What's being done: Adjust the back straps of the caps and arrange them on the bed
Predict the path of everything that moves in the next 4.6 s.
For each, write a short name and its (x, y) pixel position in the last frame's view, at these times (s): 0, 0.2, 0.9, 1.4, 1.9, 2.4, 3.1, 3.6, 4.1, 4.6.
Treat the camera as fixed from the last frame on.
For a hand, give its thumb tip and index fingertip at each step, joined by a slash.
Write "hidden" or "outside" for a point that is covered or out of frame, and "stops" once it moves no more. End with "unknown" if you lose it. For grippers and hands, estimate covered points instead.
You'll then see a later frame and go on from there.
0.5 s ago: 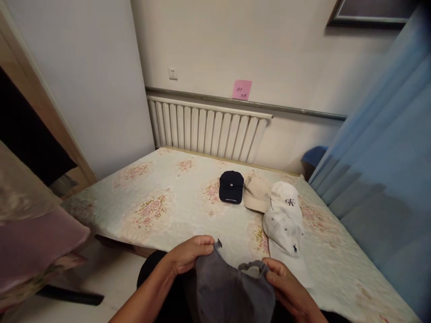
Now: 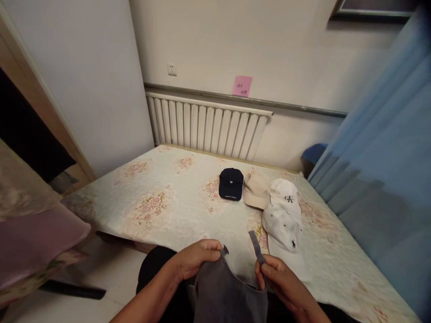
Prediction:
gray cap with white lettering: (229, 294) (226, 298) (240, 263) (248, 231) (237, 249) (233, 251) stops
left hand: (221, 257)/(224, 257) (224, 262)/(224, 262) (237, 224)/(237, 224) (240, 204)/(240, 204) (234, 232)/(234, 231) (233, 240)/(232, 238) (234, 247)/(234, 240) stops
right hand: (260, 265)/(256, 273) (256, 263)/(251, 271) (265, 213)/(259, 214) (274, 187)/(268, 187) (251, 222)/(248, 224) (240, 236)/(239, 242) (234, 238)/(241, 244) (242, 239)/(239, 246) (240, 243)/(237, 251) (238, 244)/(237, 251)

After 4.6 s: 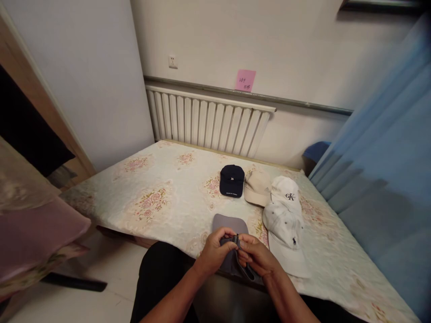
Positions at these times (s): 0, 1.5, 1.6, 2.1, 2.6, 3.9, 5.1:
left hand: (235, 243)/(236, 237) (233, 239)/(235, 246) (229, 237)/(232, 245) (229, 246)/(233, 242) (239, 238)/(236, 247) (222, 244)/(221, 246) (226, 246)/(224, 246)
right hand: (240, 241)/(239, 248) (243, 239)/(241, 237) (246, 238)/(244, 237) (246, 238)/(245, 237) (243, 241)/(240, 239) (255, 254)/(255, 258) (250, 256)/(250, 257)

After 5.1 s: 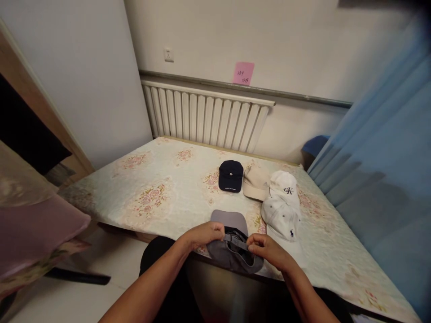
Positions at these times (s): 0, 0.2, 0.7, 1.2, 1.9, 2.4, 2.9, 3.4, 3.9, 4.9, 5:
left hand: (224, 239)/(222, 239) (226, 240)/(224, 240) (228, 240)/(226, 242) (230, 241)/(226, 242) (232, 247)/(233, 243) (237, 250)/(236, 242) (237, 251)/(239, 243) (233, 253)/(238, 246) (230, 257)/(234, 250) (231, 257)/(231, 250) (231, 258)/(230, 253)
right hand: (248, 248)/(248, 249) (242, 252)/(240, 253) (236, 239)/(236, 249) (236, 242)/(235, 242) (239, 240)/(237, 240) (240, 239)/(239, 241) (239, 238)/(240, 239) (238, 240)/(239, 243) (234, 245)/(235, 247) (235, 245)/(236, 249) (234, 246)/(237, 251)

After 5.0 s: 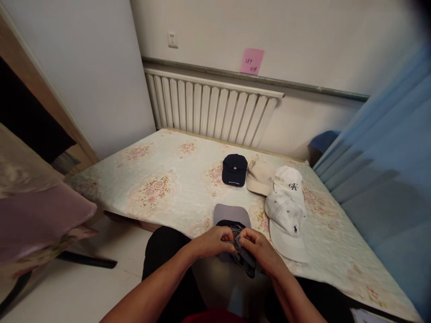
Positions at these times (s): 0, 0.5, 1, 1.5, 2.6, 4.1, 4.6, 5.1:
left hand: (235, 250)/(234, 245) (235, 254)/(236, 249) (237, 252)/(237, 250) (237, 249)/(237, 248) (237, 250)/(238, 249) (243, 249)/(240, 244) stops
right hand: (239, 239)/(241, 243) (242, 238)/(242, 241) (242, 238)/(243, 242) (241, 240)/(243, 241) (242, 243)/(241, 242) (247, 245)/(244, 244) (246, 243)/(243, 240) (244, 238)/(247, 234)

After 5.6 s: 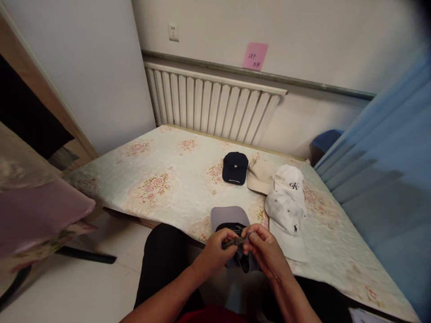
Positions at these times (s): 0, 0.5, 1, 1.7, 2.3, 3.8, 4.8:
right hand: (249, 234)/(250, 234) (244, 234)/(246, 237) (242, 236)/(244, 240) (244, 239)/(244, 241) (245, 239)/(244, 240) (243, 241)/(239, 235) (238, 247)/(237, 237)

